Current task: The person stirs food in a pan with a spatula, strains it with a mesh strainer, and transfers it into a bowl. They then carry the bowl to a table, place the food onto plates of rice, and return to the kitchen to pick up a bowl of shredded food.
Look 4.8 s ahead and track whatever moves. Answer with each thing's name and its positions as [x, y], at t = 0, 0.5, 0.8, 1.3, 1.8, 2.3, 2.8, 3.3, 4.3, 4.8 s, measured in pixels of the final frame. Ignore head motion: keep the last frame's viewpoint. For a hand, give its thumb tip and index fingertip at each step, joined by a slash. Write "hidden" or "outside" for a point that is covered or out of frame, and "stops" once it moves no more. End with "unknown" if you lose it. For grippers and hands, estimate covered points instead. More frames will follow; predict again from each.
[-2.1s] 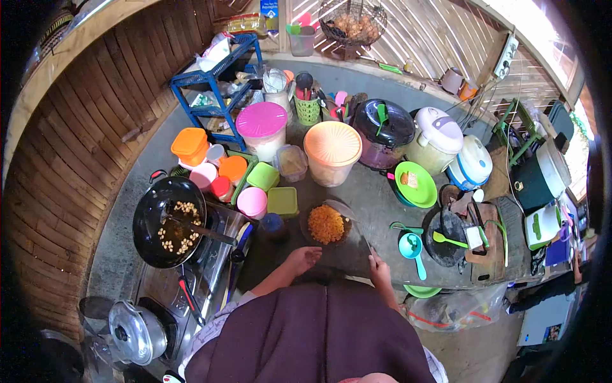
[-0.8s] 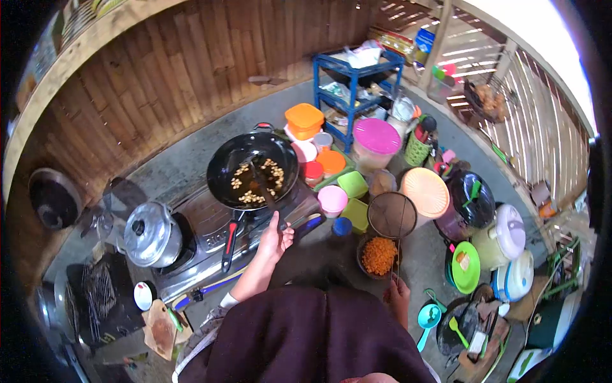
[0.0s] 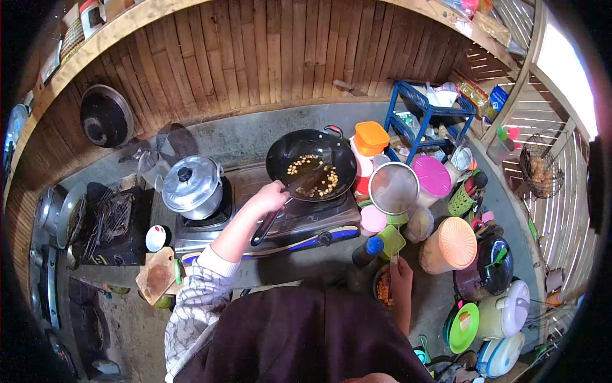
metal mesh strainer: [394, 190] [373, 164] [361, 153] [334, 147] [324, 170] [299, 168] [321, 153] [332, 153] [316, 161] [332, 153]
dark-handled spatula: [306, 176] [302, 171] [300, 168] [269, 171] [253, 166] [253, 164] [255, 165] [252, 176] [251, 174] [255, 178]
left hand: [289, 191]/[284, 189] [284, 179]/[278, 177] [288, 179]/[279, 175] [254, 184]/[251, 179] [234, 185]/[230, 173] [232, 182]/[229, 170] [234, 185]/[231, 172] [232, 195]/[228, 182] [232, 196]/[227, 183] [235, 200]/[230, 187]
right hand: [393, 261]/[389, 258] [389, 241]/[390, 222] [381, 211]/[386, 196] [375, 176]/[369, 165] [369, 191]/[362, 192] [348, 190]/[343, 186] [357, 188]/[356, 188] [354, 185]/[360, 180] [349, 193]/[347, 186] [369, 173]/[369, 171]

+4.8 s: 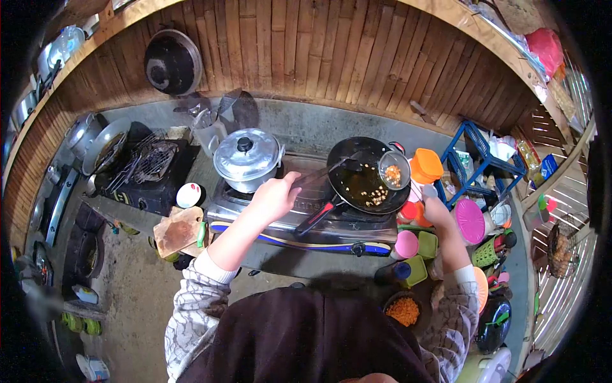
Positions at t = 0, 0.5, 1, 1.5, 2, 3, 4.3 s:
metal mesh strainer: [395, 171] [361, 187] [368, 175] [396, 172] [357, 184] [372, 175] [375, 187]
right hand: [423, 201]/[423, 199] [400, 218]/[396, 214] [402, 212]/[400, 213] [423, 204]/[422, 198] [397, 218]/[393, 213] [404, 211]/[403, 201] [417, 217]/[413, 208]

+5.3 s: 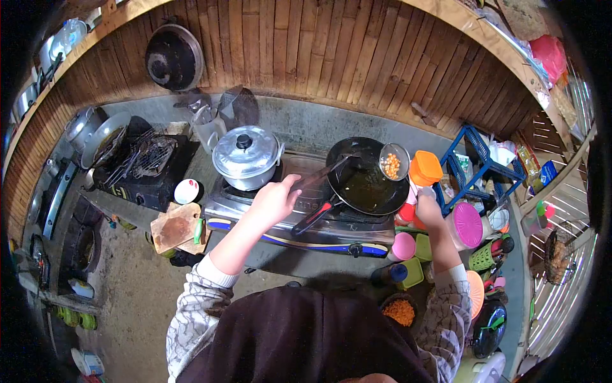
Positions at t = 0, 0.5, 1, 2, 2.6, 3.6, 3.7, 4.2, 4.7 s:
metal mesh strainer: [395, 163] [357, 177] [374, 167] [355, 181] [391, 185] [397, 167] [395, 173] [355, 182] [390, 156]
right hand: [419, 200]/[419, 196] [388, 216]/[388, 207] [401, 210]/[401, 208] [398, 216]/[395, 212] [431, 209]/[427, 201] [422, 200]/[422, 195] [420, 205]/[422, 204] [388, 220]/[387, 212] [412, 201]/[413, 194]

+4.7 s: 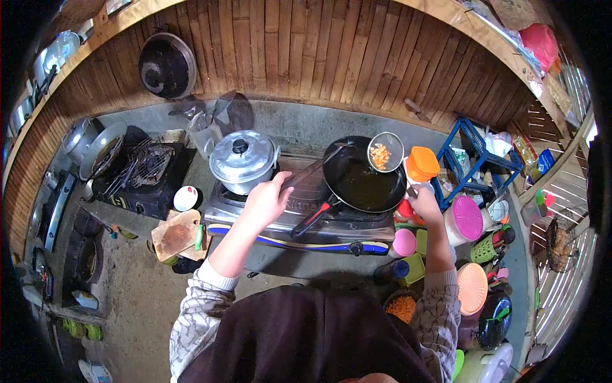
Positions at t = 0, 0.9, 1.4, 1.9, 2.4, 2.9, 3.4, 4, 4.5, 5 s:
metal mesh strainer: [385, 153] [350, 175] [394, 167] [354, 183] [377, 168] [390, 156] [377, 168] [373, 174] stops
dark-handled spatula: [312, 168] [315, 168] [315, 170] [315, 170] [314, 169] [326, 176] [333, 185] stops
left hand: [291, 188]/[288, 173] [293, 190]/[290, 174] [295, 190]/[292, 175] [295, 189]/[292, 174] [293, 189]/[290, 172] [306, 193]/[302, 183] [314, 196]/[307, 188] [313, 193]/[308, 186] [314, 191]/[309, 182] [373, 275]/[379, 274]
right hand: [410, 196]/[411, 190] [384, 213]/[381, 208] [417, 207]/[417, 201] [390, 220]/[390, 218] [404, 215]/[407, 217] [409, 209]/[414, 213] [398, 221]/[401, 222] [394, 229]/[397, 225] [394, 231]/[399, 225] [440, 252]/[450, 247]

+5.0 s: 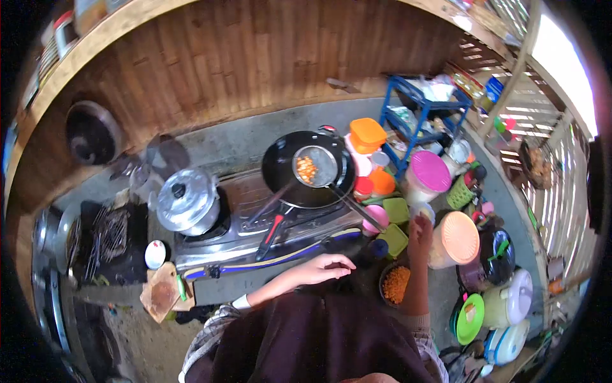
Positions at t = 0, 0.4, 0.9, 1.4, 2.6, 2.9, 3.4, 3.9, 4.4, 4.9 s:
brown plate of orange food: [396, 284] [396, 284] [396, 284] [396, 284] [412, 305] [422, 348] outside hidden hidden hidden
left hand: [347, 271]/[353, 267] [365, 276]/[364, 275] [374, 283]/[373, 278] [376, 278]/[374, 270] [390, 288]/[395, 281] [409, 327]/[415, 322] outside unknown
right hand: [411, 221]/[420, 212] [422, 292]/[429, 289] [390, 308]/[398, 307] [394, 304]/[401, 304] [398, 327]/[414, 325] [397, 369]/[412, 370] outside unknown

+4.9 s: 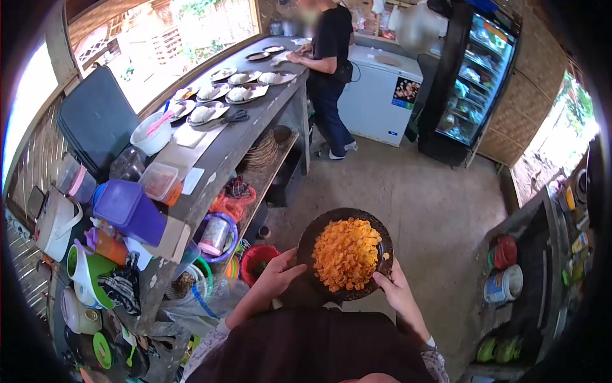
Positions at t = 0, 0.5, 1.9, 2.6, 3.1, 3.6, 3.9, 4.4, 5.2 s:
brown plate of orange food: [345, 254] [321, 151] [234, 63] [226, 50] [229, 65] stops
brown plate of shredded white food: [223, 74] [223, 74] [223, 74] [223, 74] [223, 74] [223, 74] [223, 77] [220, 75] [218, 62]
left hand: [306, 264]/[307, 247] [295, 163]/[292, 157] [221, 71]/[219, 72] [209, 63]/[209, 64] [212, 72]/[211, 75] [214, 76]/[215, 79] [216, 89]/[217, 90] [212, 84]/[214, 84] [212, 73]/[216, 76]
right hand: [374, 272]/[379, 248] [356, 150]/[352, 156] [248, 55]/[244, 57] [235, 47]/[234, 49] [235, 63]/[235, 64] [236, 65]/[236, 68] [232, 71]/[232, 73] [229, 71]/[229, 73] [223, 55]/[222, 58]

